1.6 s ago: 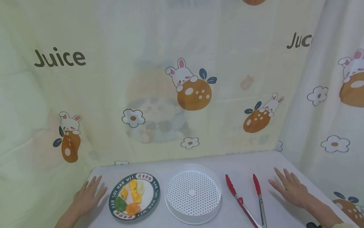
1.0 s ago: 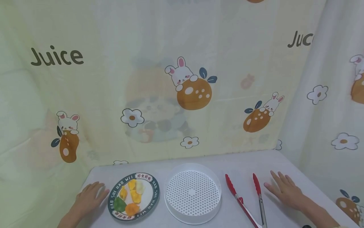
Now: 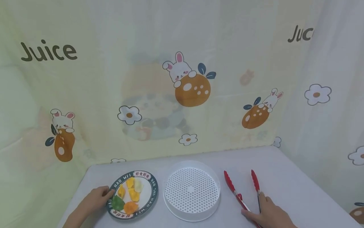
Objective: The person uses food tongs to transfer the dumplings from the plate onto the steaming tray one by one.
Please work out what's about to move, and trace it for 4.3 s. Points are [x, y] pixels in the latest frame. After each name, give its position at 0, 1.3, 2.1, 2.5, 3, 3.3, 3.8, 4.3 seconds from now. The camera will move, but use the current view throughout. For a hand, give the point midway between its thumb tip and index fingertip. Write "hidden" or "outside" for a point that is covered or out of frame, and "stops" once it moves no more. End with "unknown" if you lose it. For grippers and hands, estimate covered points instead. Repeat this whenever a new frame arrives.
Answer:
red-tipped metal tongs: [249, 200] [239, 186] [219, 188] [209, 189] [193, 192] [183, 196] [165, 204] [157, 211]
right hand: [255, 202] [248, 188] [228, 188] [217, 189] [203, 191] [193, 195] [177, 205] [167, 211]

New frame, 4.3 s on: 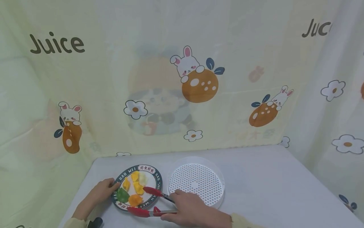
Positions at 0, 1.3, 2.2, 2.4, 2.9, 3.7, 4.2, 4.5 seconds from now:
red-tipped metal tongs: [161, 205] [158, 205] [172, 193] [178, 192] [190, 191] [201, 190] stops
orange dumpling: [135, 200] [133, 199] [147, 183] [152, 181] [164, 178] [179, 182] stops
right hand: [171, 206] [170, 208] [185, 196] [190, 195] [202, 193] [213, 193] stops

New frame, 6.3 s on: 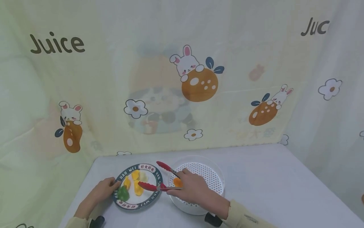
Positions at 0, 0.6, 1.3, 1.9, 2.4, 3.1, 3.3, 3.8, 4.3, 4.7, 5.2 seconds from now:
red-tipped metal tongs: [167, 181] [162, 180] [159, 180] [160, 178] [163, 178] [170, 180] [174, 180] [186, 179] [197, 177] [202, 180] [202, 180]
pale white dumpling: [143, 177] [143, 177] [144, 174] [144, 172] [146, 172] [151, 171] [154, 171] [164, 169] [176, 167] [183, 172] [184, 173]
right hand: [178, 182] [173, 184] [172, 185] [173, 183] [175, 182] [184, 184] [187, 185] [197, 184] [208, 182] [214, 185] [214, 184]

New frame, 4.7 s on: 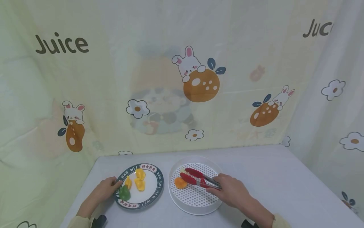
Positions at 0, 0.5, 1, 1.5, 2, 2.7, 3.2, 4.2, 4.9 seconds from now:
red-tipped metal tongs: [203, 181] [203, 181] [200, 177] [191, 179] [187, 180] [173, 183] [165, 187] [157, 188] [159, 185]
right hand: [215, 185] [215, 184] [212, 178] [203, 182] [200, 181] [185, 186] [177, 188] [170, 193] [172, 189]

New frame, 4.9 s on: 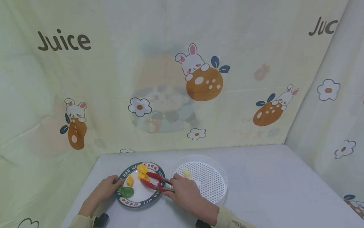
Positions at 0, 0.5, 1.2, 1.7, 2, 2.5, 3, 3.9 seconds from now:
red-tipped metal tongs: [160, 184] [161, 178] [166, 179] [166, 180] [163, 185] [156, 189] [157, 184] [165, 182]
yellow dumpling: [143, 177] [142, 170] [144, 183] [137, 187] [137, 187] [140, 184] [140, 179] [148, 175]
right hand: [173, 188] [174, 184] [180, 185] [179, 187] [177, 189] [170, 191] [170, 189] [180, 187]

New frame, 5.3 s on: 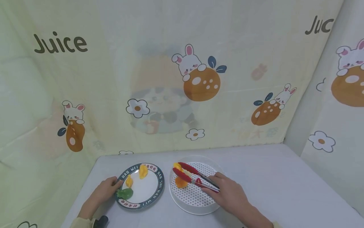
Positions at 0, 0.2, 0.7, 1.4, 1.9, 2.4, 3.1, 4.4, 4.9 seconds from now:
red-tipped metal tongs: [198, 179] [206, 176] [211, 179] [200, 177] [180, 177] [165, 178] [159, 178] [156, 177] [159, 175]
yellow dumpling: [178, 167] [187, 164] [195, 170] [195, 173] stops
right hand: [209, 183] [217, 181] [223, 184] [212, 181] [192, 179] [178, 178] [170, 180] [170, 179] [173, 178]

